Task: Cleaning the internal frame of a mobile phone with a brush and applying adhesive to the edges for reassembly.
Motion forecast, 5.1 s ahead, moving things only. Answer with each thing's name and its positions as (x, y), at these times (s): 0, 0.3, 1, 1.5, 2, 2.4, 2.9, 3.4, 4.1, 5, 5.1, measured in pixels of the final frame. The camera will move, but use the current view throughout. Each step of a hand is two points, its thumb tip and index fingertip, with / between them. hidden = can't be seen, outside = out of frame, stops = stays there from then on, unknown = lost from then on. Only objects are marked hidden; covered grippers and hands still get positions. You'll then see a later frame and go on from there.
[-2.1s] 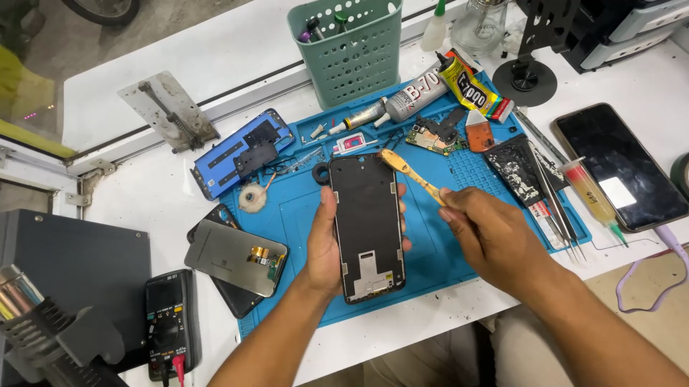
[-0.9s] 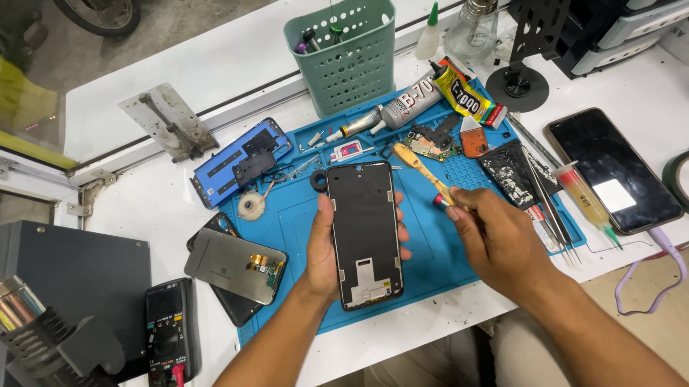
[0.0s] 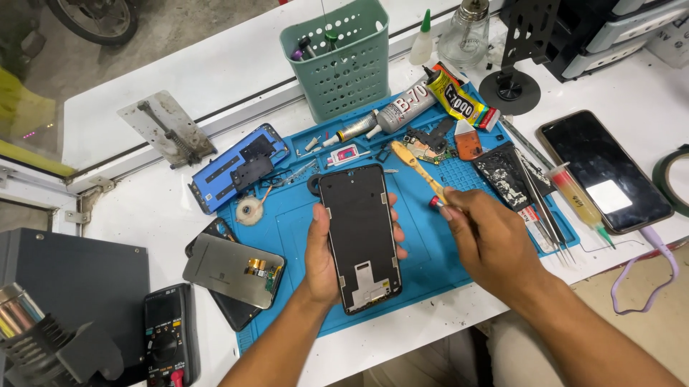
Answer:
black phone mid-frame: (361, 238) (365, 239) (357, 237) (319, 213) (312, 204) (321, 206) (307, 207) (290, 204) (331, 216) (350, 226) (351, 226)
yellow toothbrush: (427, 178) (413, 198) (409, 198) (392, 227) (403, 240) (396, 216) (386, 227) (388, 230) (396, 211) (404, 203) (402, 202)
left hand: (320, 206)/(393, 197) (326, 208)/(396, 200) (311, 198)/(378, 183) (266, 183)/(336, 161) (259, 183)/(329, 161) (267, 190)/(338, 165) (247, 190)/(316, 168) (227, 193)/(299, 161) (279, 205)/(340, 166) (303, 208)/(374, 192) (304, 207)/(374, 192)
right hand: (445, 206)/(444, 199) (434, 224)/(432, 207) (428, 225)/(416, 206) (420, 244)/(400, 226) (434, 251)/(408, 236) (427, 245)/(401, 213) (430, 258)/(393, 226) (432, 260)/(396, 231) (428, 246)/(409, 210) (432, 233)/(415, 198) (432, 234)/(416, 199)

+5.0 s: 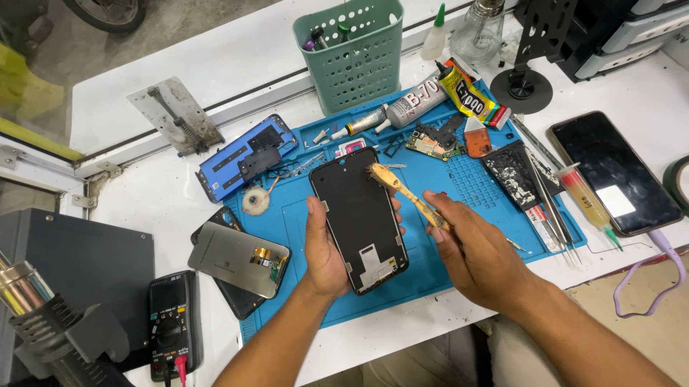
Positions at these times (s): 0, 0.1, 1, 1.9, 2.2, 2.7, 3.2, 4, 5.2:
black phone mid-frame: (358, 219) (360, 220) (361, 222) (331, 208) (339, 211) (325, 206) (351, 218) (335, 214) (334, 210)
yellow toothbrush: (413, 199) (411, 198) (411, 198) (428, 279) (416, 255) (439, 289) (419, 247) (427, 272) (425, 273)
left hand: (313, 200)/(384, 187) (313, 199)/(384, 187) (316, 193)/(391, 191) (277, 182)/(358, 173) (286, 186)/(371, 178) (269, 194)/(349, 170) (298, 200)/(373, 180) (283, 195)/(366, 178) (280, 189)/(363, 174)
right hand: (441, 229)/(425, 194) (441, 231)/(426, 195) (439, 230)/(423, 193) (478, 323)/(447, 275) (459, 301)/(434, 252) (476, 338)/(457, 289) (440, 302)/(436, 248) (461, 326)/(445, 273) (456, 319)/(441, 271)

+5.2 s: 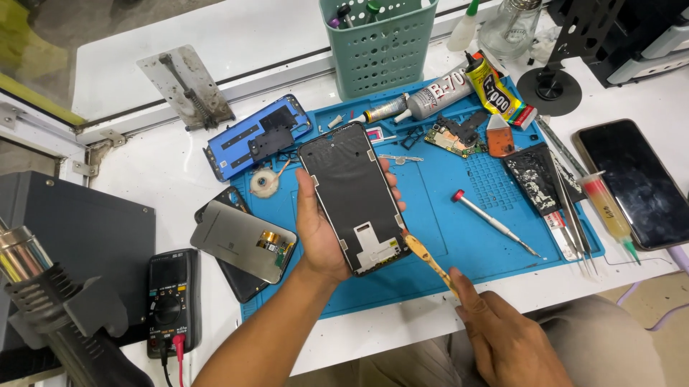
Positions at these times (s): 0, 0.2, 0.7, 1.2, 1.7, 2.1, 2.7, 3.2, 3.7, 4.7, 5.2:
yellow toothbrush: (438, 270) (437, 278) (437, 276) (417, 297) (458, 271) (422, 298) (454, 277) (459, 254) (433, 271) (437, 264) (441, 267)
left hand: (299, 171)/(386, 162) (298, 173)/(383, 162) (297, 180)/(381, 159) (304, 187)/(381, 162) (307, 190)/(379, 159) (309, 192)/(381, 161) (300, 181)/(378, 161) (302, 184)/(378, 161) (305, 183)/(382, 163) (302, 184)/(390, 172) (306, 184)/(392, 175)
right hand: (465, 320)/(456, 270) (466, 333)/(456, 278) (460, 328)/(454, 276) (448, 351)/(438, 295) (479, 326)/(475, 272) (452, 350)/(438, 294) (484, 333)/(471, 274) (493, 314)/(479, 257) (471, 319)/(449, 267) (470, 331)/(448, 264) (480, 335)/(455, 268)

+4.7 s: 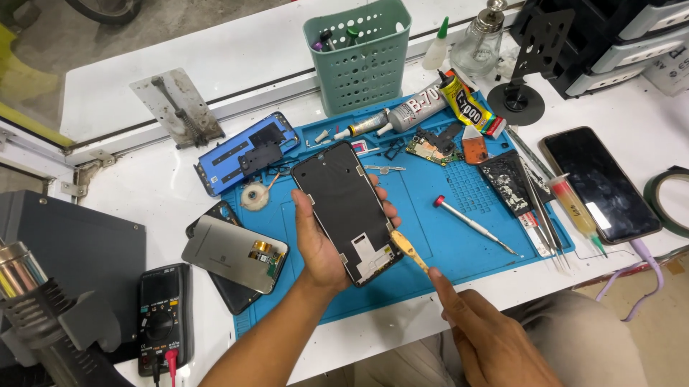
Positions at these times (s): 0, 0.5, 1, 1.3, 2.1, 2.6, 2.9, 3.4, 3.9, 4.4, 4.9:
black phone mid-frame: (346, 212) (348, 211) (349, 212) (342, 208) (331, 200) (330, 201) (332, 201) (336, 204) (345, 206) (370, 221) (375, 224)
yellow toothbrush: (423, 267) (427, 269) (430, 264) (423, 275) (406, 284) (416, 271) (378, 306) (425, 264) (388, 304) (390, 215) (357, 249)
left hand: (293, 193)/(375, 179) (296, 193)/(377, 183) (298, 194)/(380, 180) (290, 193)/(372, 176) (278, 191)/(358, 170) (279, 192)/(358, 172) (280, 193)/(359, 172) (284, 191)/(362, 174) (289, 191)/(375, 174) (325, 190)/(411, 191) (334, 196)/(410, 195)
right hand: (457, 330)/(434, 266) (466, 332)/(440, 269) (468, 329)/(441, 263) (474, 336)/(437, 272) (441, 341)/(416, 282) (442, 330)/(424, 269) (417, 359)/(391, 312) (446, 324)/(437, 268) (423, 359)/(398, 305) (411, 281)/(404, 220) (394, 301)/(365, 247)

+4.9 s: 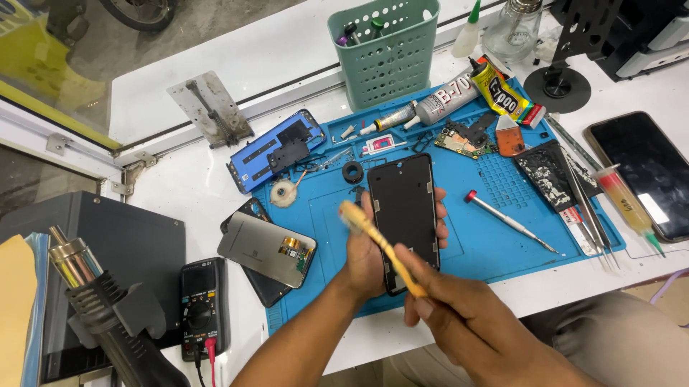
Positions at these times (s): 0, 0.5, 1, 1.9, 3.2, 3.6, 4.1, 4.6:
black phone mid-frame: (404, 223) (403, 224) (393, 216) (399, 220) (390, 217) (374, 208) (393, 218) (398, 223)
yellow toothbrush: (385, 247) (395, 221) (397, 267) (399, 202) (395, 252) (412, 310) (411, 218) (391, 227)
left hand: (361, 195)/(440, 192) (361, 191)/(440, 192) (352, 187)/(430, 184) (354, 186)/(435, 188) (351, 188)/(425, 185) (332, 185)/(403, 172) (350, 191)/(418, 177) (354, 193)/(434, 193)
right hand: (424, 301)/(394, 246) (417, 282)/(406, 223) (420, 320)/(406, 262) (418, 261)/(409, 204) (422, 306)/(408, 253) (444, 361)/(422, 308) (441, 278)/(426, 220) (418, 284)/(403, 229)

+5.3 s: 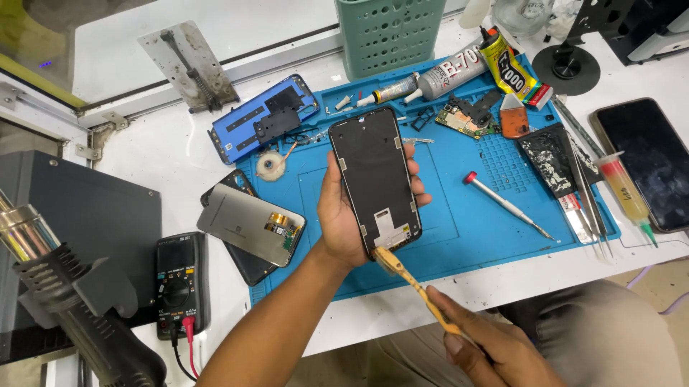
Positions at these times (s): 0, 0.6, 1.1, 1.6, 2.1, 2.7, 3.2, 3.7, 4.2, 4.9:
black phone mid-frame: (376, 183) (393, 196) (381, 188) (400, 202) (381, 189) (404, 205) (367, 180) stops
yellow toothbrush: (417, 287) (390, 186) (394, 253) (397, 187) (395, 260) (407, 189) (395, 267) (430, 276) (429, 267) (410, 276)
left hand: (332, 154)/(412, 147) (352, 162)/(421, 151) (339, 157)/(420, 154) (356, 163)/(433, 165) (338, 157)/(419, 156) (362, 167)/(443, 173) (320, 153)/(400, 143) (311, 157)/(394, 141) (314, 160)/(394, 142) (307, 158)/(389, 143)
right hand: (450, 338)/(433, 287) (412, 251)/(402, 188) (425, 305)/(403, 252) (423, 251)/(410, 188) (422, 312)/(406, 258) (432, 254)/(421, 193) (424, 317)/(405, 264) (461, 333)/(444, 277) (457, 325)/(443, 271) (438, 333)/(428, 280)

